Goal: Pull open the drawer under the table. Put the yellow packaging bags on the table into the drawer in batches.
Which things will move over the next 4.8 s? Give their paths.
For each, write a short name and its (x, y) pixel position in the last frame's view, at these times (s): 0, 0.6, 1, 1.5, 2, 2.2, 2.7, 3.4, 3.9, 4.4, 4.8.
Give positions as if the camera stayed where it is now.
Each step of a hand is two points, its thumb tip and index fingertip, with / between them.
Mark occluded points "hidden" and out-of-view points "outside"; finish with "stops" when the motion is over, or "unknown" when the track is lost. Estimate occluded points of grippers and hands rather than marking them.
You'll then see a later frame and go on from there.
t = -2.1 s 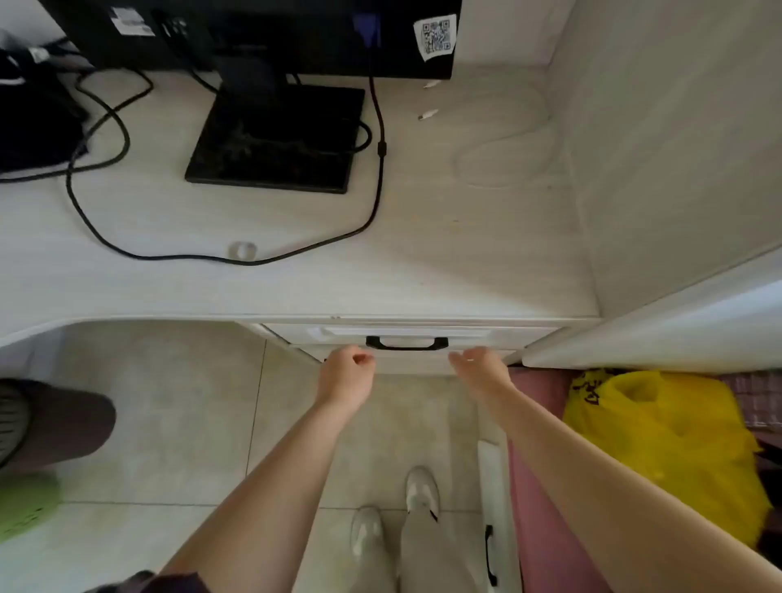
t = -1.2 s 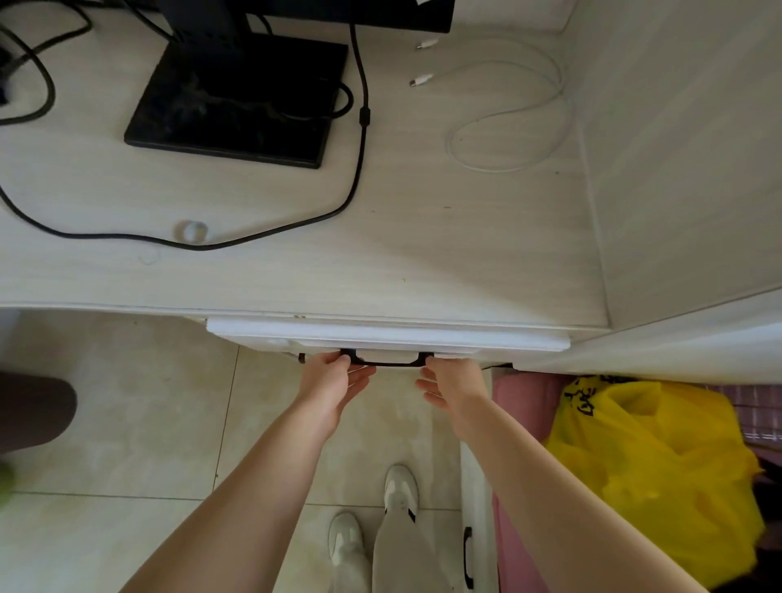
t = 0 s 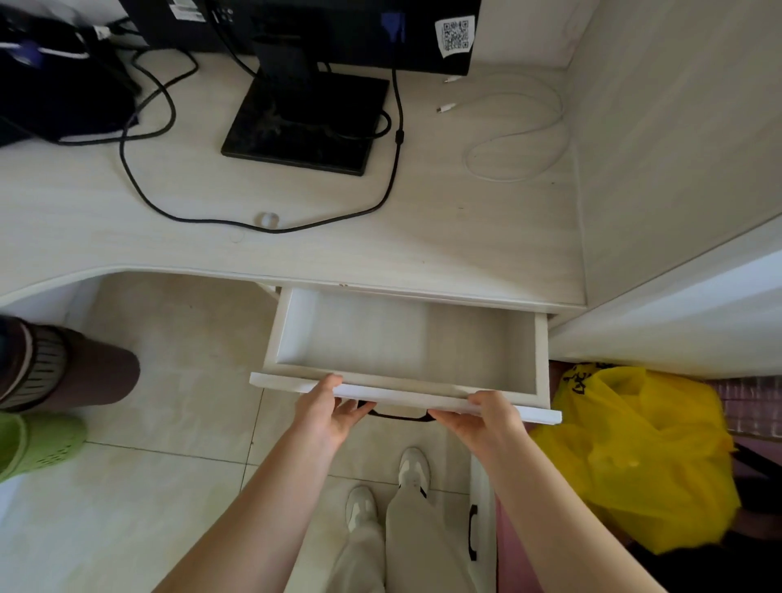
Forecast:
white drawer with black handle: (408, 355) (407, 371) (407, 381) (417, 384) (444, 330) (444, 330) (444, 330) hidden hidden hidden hidden
left hand: (349, 379)/(346, 383) (342, 437)/(336, 437) (338, 460)/(336, 462) (256, 475)/(254, 463) (27, 517)/(33, 495) outside outside outside outside outside outside
right hand: (462, 400)/(468, 393) (468, 471)/(467, 457) (463, 486)/(461, 483) (389, 462)/(384, 471) (139, 440)/(156, 419) (43, 427)/(63, 410) outside outside outside outside outside

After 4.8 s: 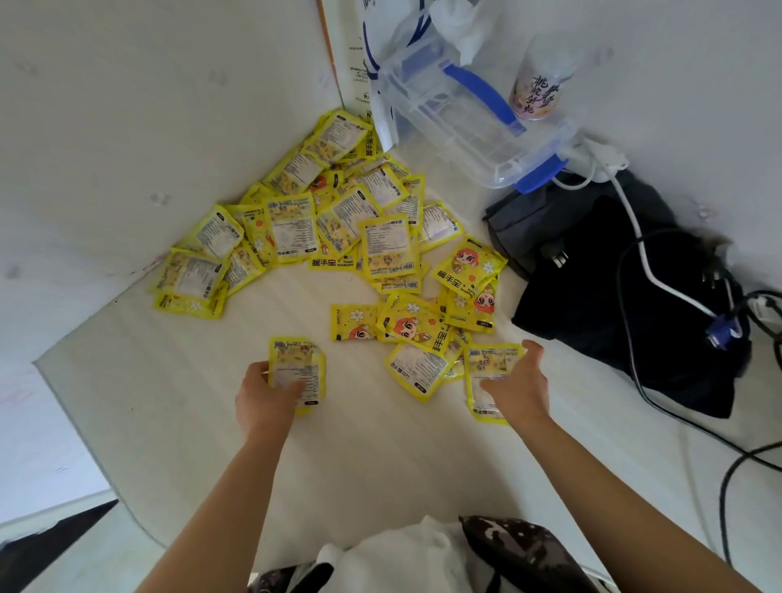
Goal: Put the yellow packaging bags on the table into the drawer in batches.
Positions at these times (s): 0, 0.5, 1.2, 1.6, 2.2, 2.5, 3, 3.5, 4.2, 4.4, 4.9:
bunch of yellow packets: (296, 373) (331, 337) (356, 335) (355, 344) (328, 355) (362, 333) (388, 325) (350, 363) (346, 439) (336, 474) outside
bunch of yellow packets: (494, 381) (490, 346) (406, 321) (404, 324) (474, 375) (460, 385) (447, 381) (486, 393) (494, 452) (488, 503) outside
left hand: (299, 382)/(275, 366) (326, 351)/(322, 335) (361, 341)/(353, 309) (357, 352)/(347, 320) (336, 363)/(329, 348) (371, 329)/(366, 319) (401, 325)/(389, 319) (360, 363)/(347, 350) (352, 439)/(343, 412) (342, 475)/(336, 446) outside/(344, 574)
right hand: (489, 384)/(520, 350) (491, 345)/(495, 337) (410, 330)/(411, 296) (411, 334)/(411, 300) (458, 371)/(463, 365) (447, 383)/(447, 376) (436, 377)/(438, 370) (481, 389)/(484, 374) (491, 439)/(497, 420) (485, 485)/(495, 466) outside

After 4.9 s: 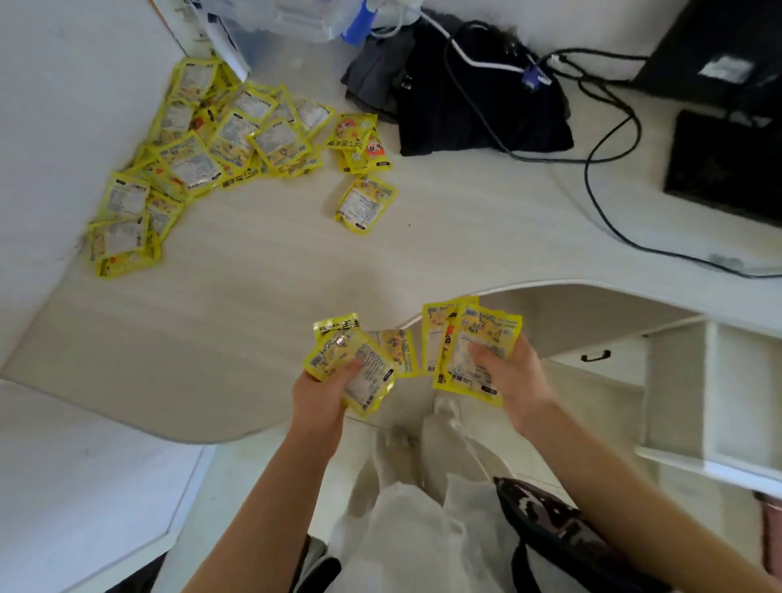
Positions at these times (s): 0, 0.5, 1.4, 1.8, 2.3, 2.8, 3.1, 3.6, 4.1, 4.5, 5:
bunch of yellow packets: (356, 363) (492, 408) (742, 442) (770, 415) (728, 414) (712, 419) (737, 421) (720, 422) (720, 422) (720, 422) hidden
bunch of yellow packets: (473, 350) (612, 446) outside outside (744, 431) (736, 437) (761, 437) (759, 424) (759, 424) (759, 424) hidden
left hand: (362, 367)/(353, 352) (505, 419)/(495, 395) outside/(730, 421) outside/(778, 405) (742, 417)/(739, 407) (710, 422)/(708, 424) (738, 424)/(717, 401) (724, 440)/(707, 424) (559, 482)/(547, 458) (409, 459)/(399, 440) (290, 380)/(286, 371)
right hand: (469, 347)/(472, 331) (638, 461)/(634, 447) outside outside outside/(776, 422) outside outside outside (654, 456)/(635, 441) (520, 424)/(508, 411) (398, 309)/(389, 297)

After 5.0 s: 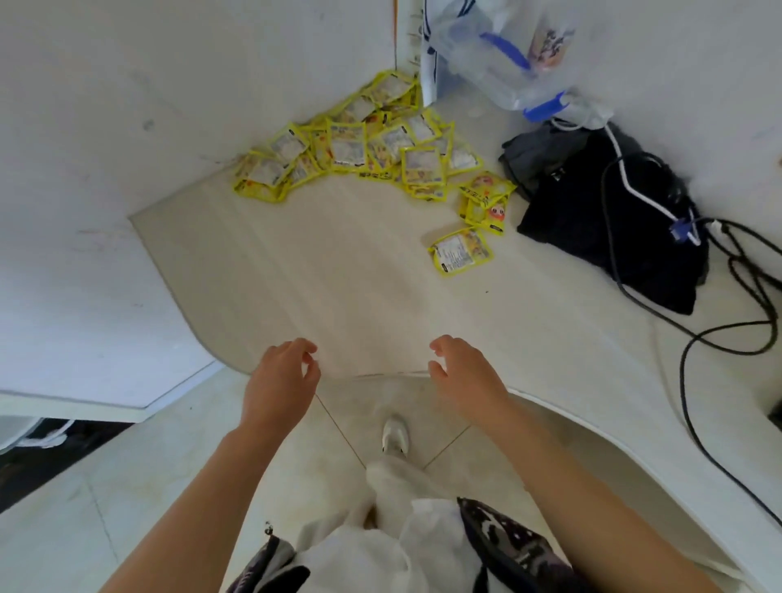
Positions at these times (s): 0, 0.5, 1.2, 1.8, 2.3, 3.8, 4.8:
stack of yellow packets: (262, 175) (262, 175) (268, 176) (266, 187) (273, 200) (281, 209) (290, 175)
stack of yellow packets: (459, 251) (459, 251) (440, 249) (423, 235) (455, 248) (454, 221) (472, 190)
left hand: (311, 356)/(313, 346) (300, 279)/(304, 270) (257, 174)/(269, 157) (269, 193)/(272, 169) (280, 205)/(277, 186) (287, 209)/(284, 192) (301, 161)/(288, 155)
right hand: (434, 358)/(432, 342) (431, 270)/(430, 260) (449, 248)/(451, 241) (421, 224)/(426, 225) (456, 241)/(474, 235) (459, 221)/(462, 200) (466, 178)/(475, 176)

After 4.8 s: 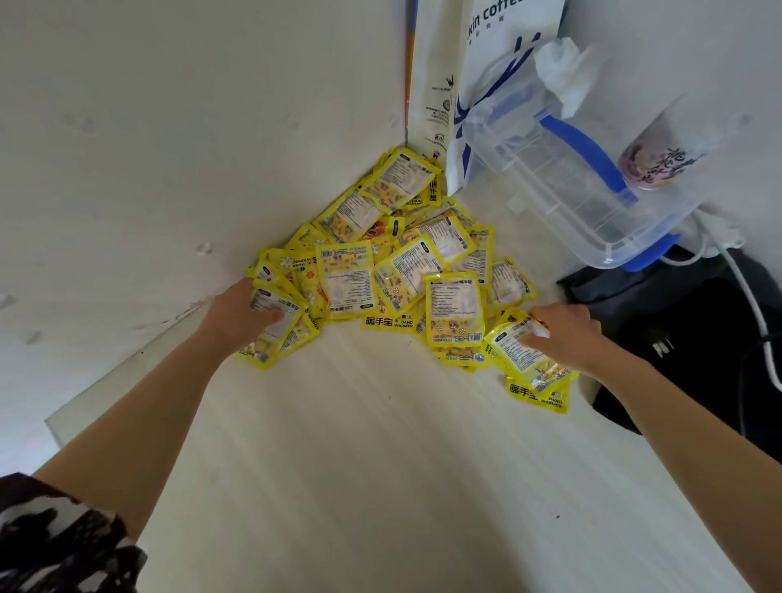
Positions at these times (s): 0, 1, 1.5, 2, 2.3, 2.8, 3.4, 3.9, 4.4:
stack of yellow packets: (269, 323) (310, 454) (314, 585) outside outside outside outside outside outside
stack of yellow packets: (528, 352) (505, 431) (463, 525) outside outside outside outside outside outside
left hand: (281, 311)/(263, 297) (315, 440)/(306, 429) (314, 572)/(314, 547) outside outside outside outside outside outside
right hand: (519, 335)/(528, 318) (515, 422)/(508, 409) (483, 540)/(466, 523) outside outside outside outside outside outside

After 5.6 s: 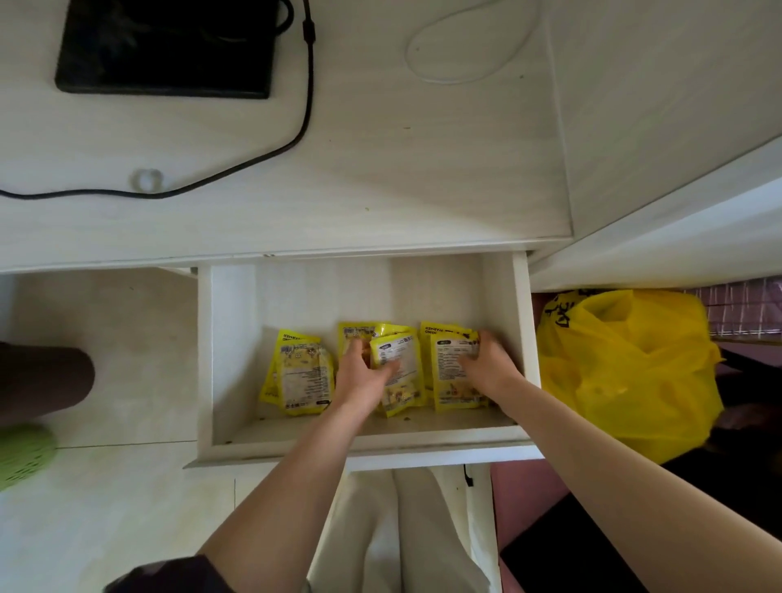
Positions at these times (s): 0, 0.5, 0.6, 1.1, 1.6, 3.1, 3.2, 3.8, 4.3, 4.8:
left hand: (398, 359)/(380, 348) (347, 390)/(337, 367) (326, 404)/(320, 380) (154, 552)/(156, 519) outside outside outside outside outside outside
right hand: (466, 355)/(468, 344) (460, 377)/(471, 347) (447, 382)/(451, 347) (251, 482)/(240, 440) outside outside outside outside outside outside

